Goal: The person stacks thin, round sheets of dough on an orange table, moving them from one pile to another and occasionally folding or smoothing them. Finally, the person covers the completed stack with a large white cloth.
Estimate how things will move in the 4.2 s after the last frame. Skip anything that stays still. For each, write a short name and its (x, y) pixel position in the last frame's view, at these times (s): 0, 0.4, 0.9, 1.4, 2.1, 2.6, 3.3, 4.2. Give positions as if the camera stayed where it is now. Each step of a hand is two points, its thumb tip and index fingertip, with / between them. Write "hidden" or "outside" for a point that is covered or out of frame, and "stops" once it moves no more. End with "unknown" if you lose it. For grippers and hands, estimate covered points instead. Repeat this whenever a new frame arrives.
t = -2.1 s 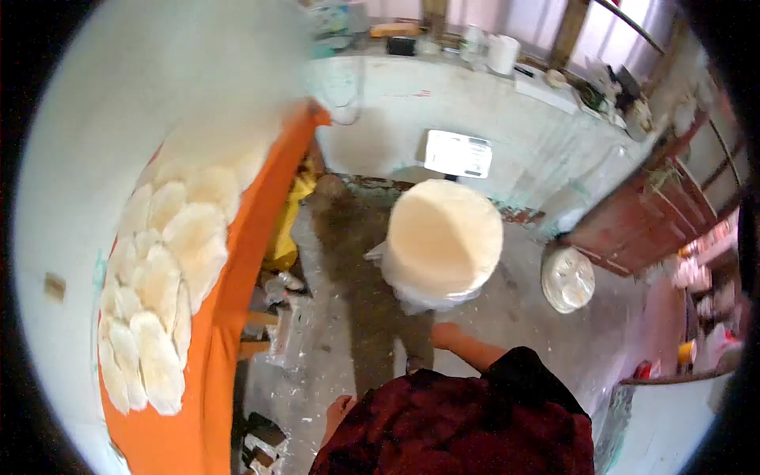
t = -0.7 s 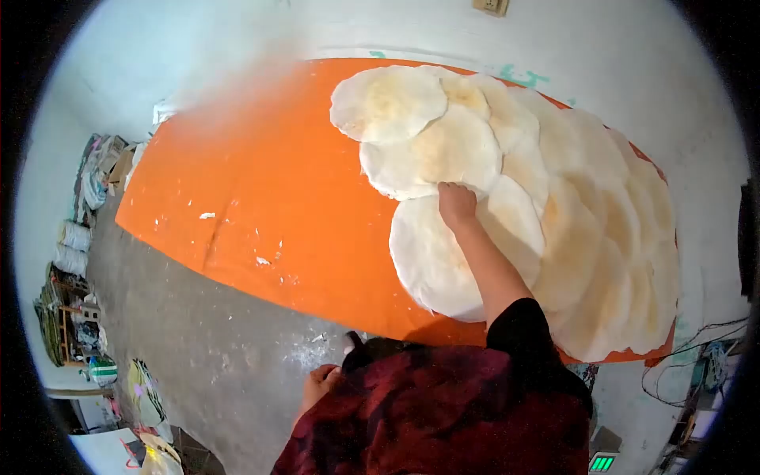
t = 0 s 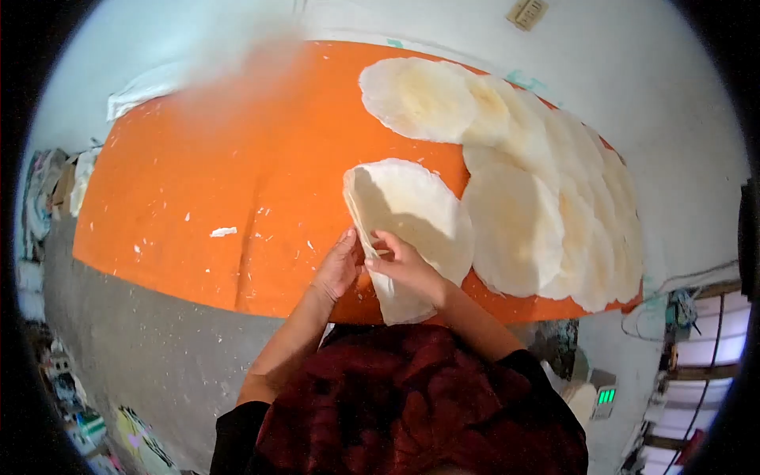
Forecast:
round dough sheet: (412, 235) (403, 219) (401, 216) (405, 223) (463, 160) (297, 37) (290, 109) (290, 109)
round dough sheet with browned center: hidden hidden hidden (361, 216) (262, 193) (241, 199) (235, 225) (235, 225)
round dough sheet: (418, 99) (418, 99) (418, 99) (418, 99) (418, 99) (418, 99) (416, 92) (221, 129)
left hand: (350, 229)/(368, 226) (356, 222)/(363, 212) (372, 245)/(370, 210) (371, 246)/(371, 230) (189, 207)/(199, 203) (185, 245)/(177, 253) (257, 255)/(232, 243) (255, 257)/(231, 242)
right hand: (370, 260)/(373, 235) (363, 213)/(357, 222) (374, 208)/(360, 224) (369, 216)/(362, 230) (527, 120)/(527, 126) (321, 55)/(323, 52) (428, 133)/(424, 119) (219, 173)/(214, 138)

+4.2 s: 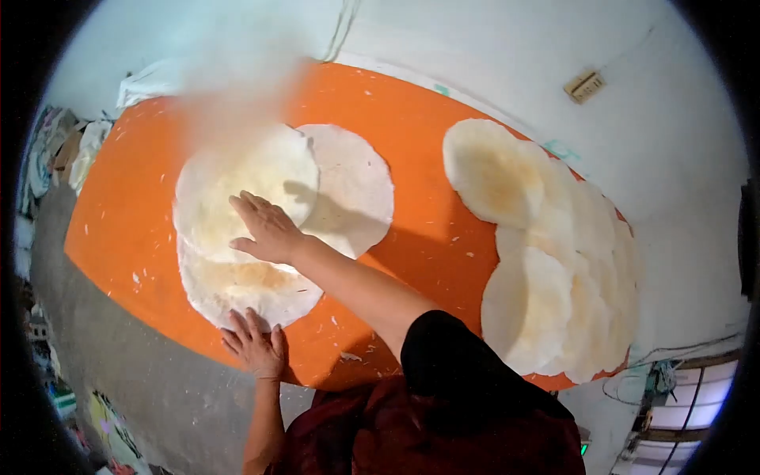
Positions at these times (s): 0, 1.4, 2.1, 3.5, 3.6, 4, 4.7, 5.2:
round dough sheet: (246, 190) (204, 279) (204, 279) hidden hidden hidden hidden hidden
round dough sheet: hidden (337, 278) (309, 256) (326, 307) stops
round dough sheet: hidden (399, 298) (496, 245) (362, 212) stops
round dough sheet: hidden hidden hidden hidden hidden (496, 327) (267, 210) (234, 241)
round dough sheet: hidden hidden hidden (546, 323) (534, 336) (531, 350) (529, 276) (414, 136)
left hand: (274, 329)/(247, 310) (364, 331)/(347, 290) (232, 261)/(238, 253) (474, 350)/(471, 349) (492, 339)/(488, 336) (510, 355)/(504, 341) (194, 247)/(206, 239) (215, 331)/(230, 335)
right hand: (241, 243)/(236, 197) (349, 300)/(347, 295) (574, 234)/(571, 240) (518, 343)/(517, 343) (506, 350)/(505, 348) (496, 364)/(488, 353) (595, 269)/(584, 258) (379, 203)/(362, 182)

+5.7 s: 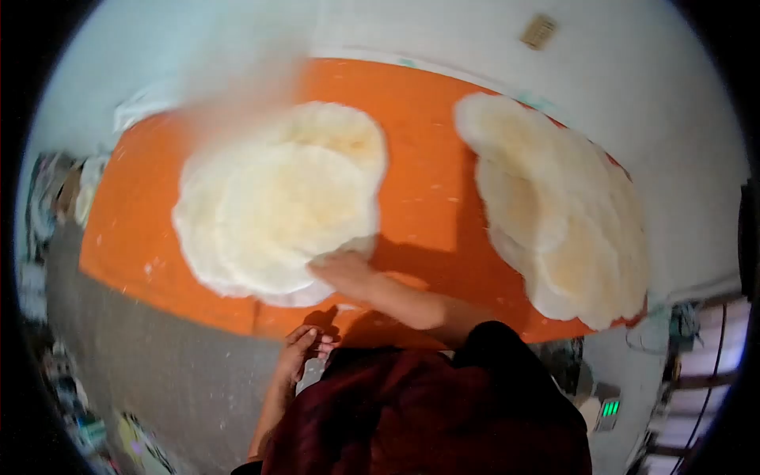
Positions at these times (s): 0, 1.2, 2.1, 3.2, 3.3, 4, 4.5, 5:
round dough sheet: (505, 133) (502, 136) (440, 208) (259, 162) (259, 162) (259, 162) hidden hidden
round dough sheet with browned center: hidden hidden hidden hidden hidden (465, 246) (273, 167) (226, 203)
round dough sheet: hidden (543, 185) (543, 185) (523, 191) (522, 193) (484, 224) (486, 160) (334, 75)
left hand: (313, 329)/(321, 331) (422, 292)/(419, 296) (423, 184)/(421, 185) (332, 245)/(345, 250) (369, 248)/(377, 253) (473, 241)/(465, 236) (209, 187)/(215, 180) (182, 238)/(191, 234)
right hand: (329, 276)/(314, 266) (478, 149)/(484, 129) (500, 200)/(496, 186) (500, 222)/(506, 201) (501, 221)/(504, 208) (470, 231)/(467, 234) (554, 153)/(547, 154) (337, 123)/(328, 112)

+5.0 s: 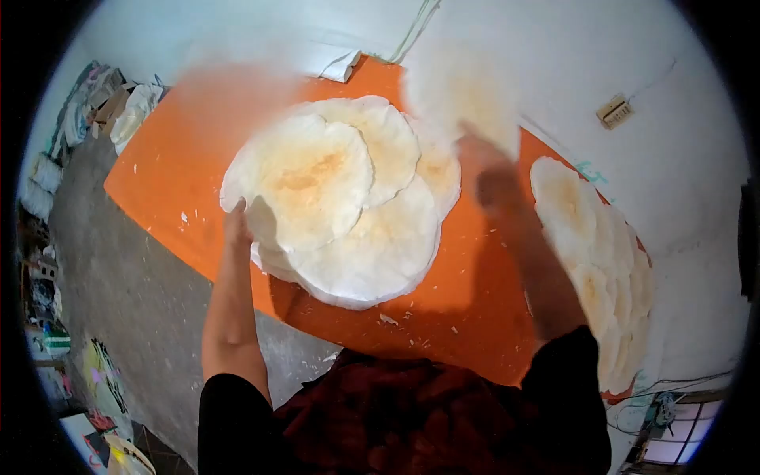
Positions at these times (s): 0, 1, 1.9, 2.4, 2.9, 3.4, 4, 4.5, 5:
round dough sheet: (463, 107) (370, 218) (370, 218) (370, 218) (370, 218) (370, 218) hidden hidden hidden
round dough sheet: hidden hidden (532, 315) (506, 311) (428, 175) (375, 168) (417, 221) stops
round dough sheet: hidden (588, 313) (584, 317) (553, 304) (587, 218) (463, 69) (338, 168) stops
left hand: (243, 198)/(250, 198) (532, 321)/(531, 324) (576, 297)/(580, 302) (529, 298)/(527, 296) (357, 153)/(364, 153) (310, 195)/(295, 186) (400, 323)/(404, 320) (541, 320)/(540, 321) (554, 303)/(551, 306)
right hand: (465, 155)/(460, 142) (560, 339)/(574, 330) (561, 342)/(581, 318) (539, 318)/(536, 309) (643, 236)/(640, 228) (477, 128)/(470, 112) (436, 236)/(429, 209) (540, 352)/(560, 339) (567, 350)/(571, 344)

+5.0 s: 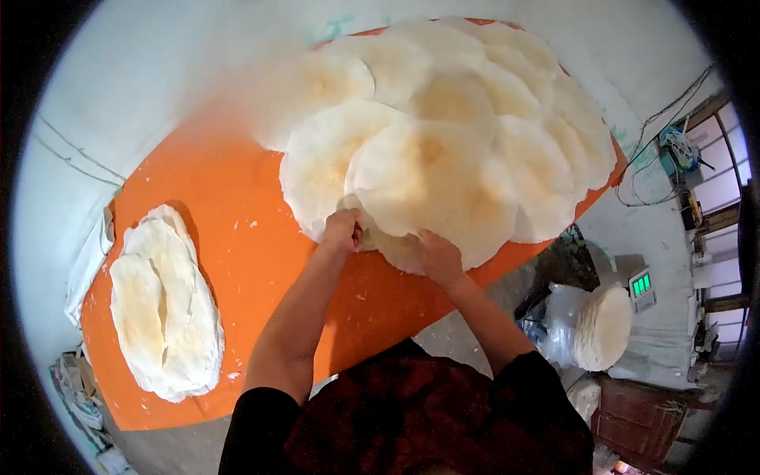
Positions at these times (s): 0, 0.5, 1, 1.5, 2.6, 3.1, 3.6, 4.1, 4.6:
round dough sheet: (430, 188) (312, 208) (126, 333) (131, 367) hidden hidden hidden hidden hidden
round dough sheet: (404, 253) (459, 165) (331, 115) (118, 284) (179, 344) stops
round dough sheet: (327, 160) (327, 160) (327, 160) (327, 160) (351, 169) (293, 215) (131, 275) (134, 283) (134, 283)
round dough sheet: hidden hidden hidden hidden hidden (350, 172) (323, 180) (336, 171) (362, 165)
left hand: (357, 207)/(356, 215) (258, 172)/(264, 165) (158, 382)/(158, 378) (174, 407)/(178, 406) (269, 269)/(279, 270) (236, 222)/(249, 222) (144, 319)/(149, 310) (215, 362)/(224, 359) (218, 338)/(226, 338)
right hand: (422, 242)/(423, 228) (486, 193)/(476, 177) (328, 87)/(325, 81) (147, 326)/(138, 324) (355, 237)/(356, 231) (336, 318)/(330, 290) (327, 242)/(335, 212) (270, 191)/(298, 156) (308, 188)/(316, 174)

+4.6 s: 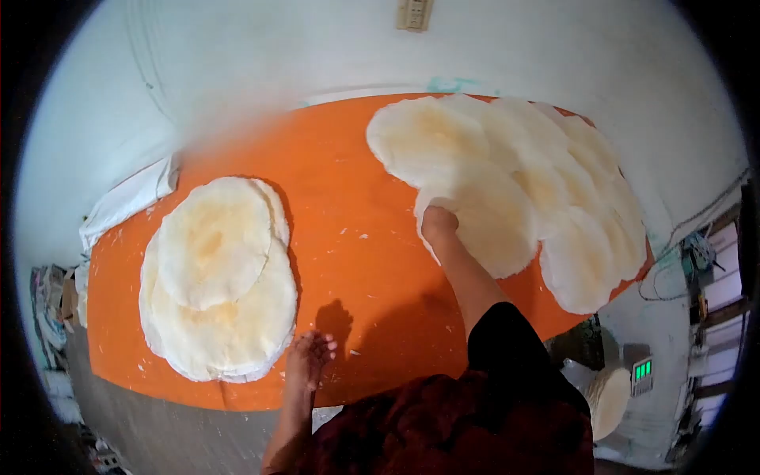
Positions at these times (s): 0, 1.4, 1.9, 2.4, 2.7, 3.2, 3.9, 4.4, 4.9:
round dough sheet: (477, 220) (181, 231) (182, 264) (182, 264) (182, 264) (182, 264) hidden hidden hidden
round dough sheet: hidden hidden hidden hidden (373, 294) (339, 317) (192, 272) (183, 314) (163, 326)
round dough sheet: (425, 137) (425, 137) (425, 143) (420, 140) (394, 247) (384, 279) (368, 184) (346, 180) (228, 279)
left hand: (309, 334)/(317, 335) (160, 292)/(166, 280) (183, 328)/(192, 329) (266, 327)/(270, 326) (339, 277)/(342, 270) (339, 293)/(348, 296) (137, 310)/(139, 309) (204, 329)/(175, 311) (183, 342)/(198, 333)
right hand: (424, 223)/(432, 214) (352, 336)/(357, 315) (449, 193)/(448, 178) (443, 173)/(444, 170) (360, 267)/(360, 271) (349, 308)/(345, 293) (426, 163)/(416, 162) (301, 118)/(294, 103) (254, 336)/(246, 335)

